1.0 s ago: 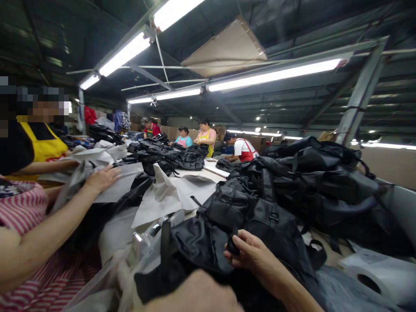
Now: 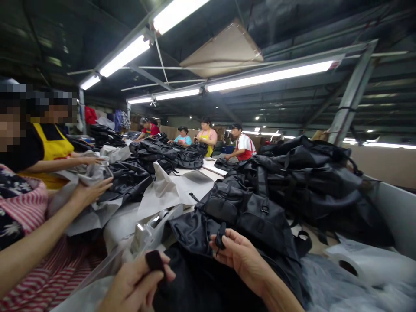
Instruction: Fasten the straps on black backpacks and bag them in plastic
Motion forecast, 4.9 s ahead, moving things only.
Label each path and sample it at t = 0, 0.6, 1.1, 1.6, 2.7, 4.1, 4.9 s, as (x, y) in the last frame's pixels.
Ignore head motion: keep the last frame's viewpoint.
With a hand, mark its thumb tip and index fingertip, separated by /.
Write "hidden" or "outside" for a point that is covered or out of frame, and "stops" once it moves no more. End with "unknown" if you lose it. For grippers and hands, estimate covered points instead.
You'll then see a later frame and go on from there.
black backpack: (235, 238) (234, 230) (236, 234) (238, 240) (237, 235) (237, 242) (239, 252)
left hand: (161, 271)/(172, 266) (201, 236)/(205, 230) (209, 241)/(204, 238) (205, 245)/(203, 242) (205, 239)/(206, 253) (197, 285)/(199, 268) outside
right hand: (220, 235)/(222, 236) (207, 225)/(209, 236) (212, 230)/(208, 231) (202, 247)/(209, 246) (212, 236)/(213, 232) (203, 260)/(208, 259) (198, 284)/(202, 270)

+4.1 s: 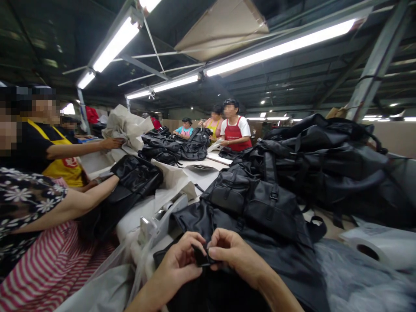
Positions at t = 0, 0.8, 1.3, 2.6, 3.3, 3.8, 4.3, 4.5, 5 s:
black backpack: (244, 232) (246, 242) (248, 242) (254, 247) (250, 236) stops
left hand: (202, 277)/(204, 259) (175, 307)/(179, 310) (195, 267)/(194, 270) (200, 277)/(196, 263) (191, 246)/(193, 265) (190, 243)/(184, 257) (184, 268)/(178, 271) (182, 269)/(177, 270) (187, 252)/(182, 266)
right hand: (208, 251)/(214, 250) (204, 276)/(208, 261) (204, 277)/(205, 260) (203, 275)/(205, 265) (200, 287)/(199, 258) (197, 276)/(192, 256) (197, 275)/(193, 257) (197, 277)/(192, 259) (196, 273)/(192, 256)

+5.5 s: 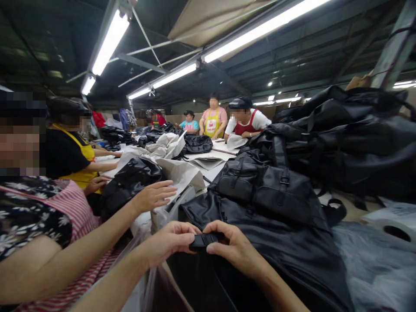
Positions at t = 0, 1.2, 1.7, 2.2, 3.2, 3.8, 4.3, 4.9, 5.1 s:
black backpack: (257, 224) (255, 221) (251, 217) (247, 214) (246, 218) (246, 216) (248, 219) stops
right hand: (208, 252)/(204, 239) (215, 240)/(214, 239) unknown

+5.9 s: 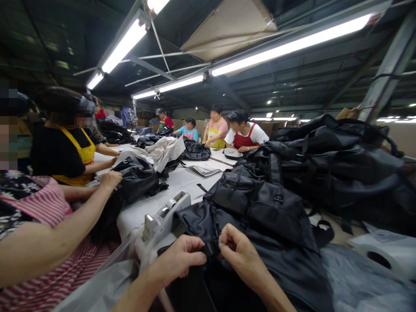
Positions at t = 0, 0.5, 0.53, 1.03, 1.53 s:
black backpack: (246, 236) (245, 234) (245, 232) (249, 229) (246, 223)
left hand: (205, 263)/(208, 262) (210, 265)/(212, 267) (212, 264)/(215, 267) (208, 224)/(210, 227) (246, 232)/(243, 237)
right hand: (222, 248)/(223, 246) (225, 241)/(228, 249) (224, 240)/(228, 249) (259, 249)/(253, 250) (261, 252)/(253, 249)

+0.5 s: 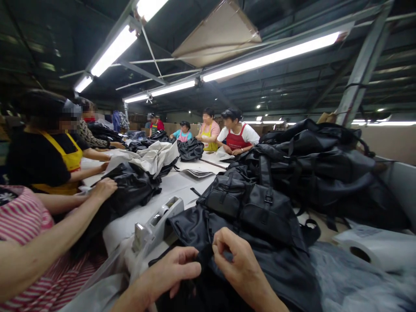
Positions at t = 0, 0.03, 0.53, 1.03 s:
black backpack: (237, 238) (237, 237) (241, 233) (239, 227)
left hand: (203, 274)/(205, 276) (205, 272)/(209, 275) (200, 231)/(203, 234) (239, 236)/(236, 242)
right hand: (218, 247)/(221, 255) (217, 246)/(220, 255) (252, 253)/(247, 254) (255, 256)/(247, 253)

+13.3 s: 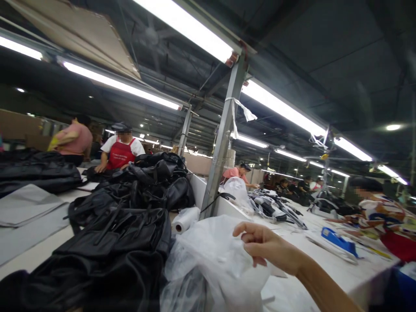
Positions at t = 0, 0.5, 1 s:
translucent plastic bag: (237, 273) outside outside

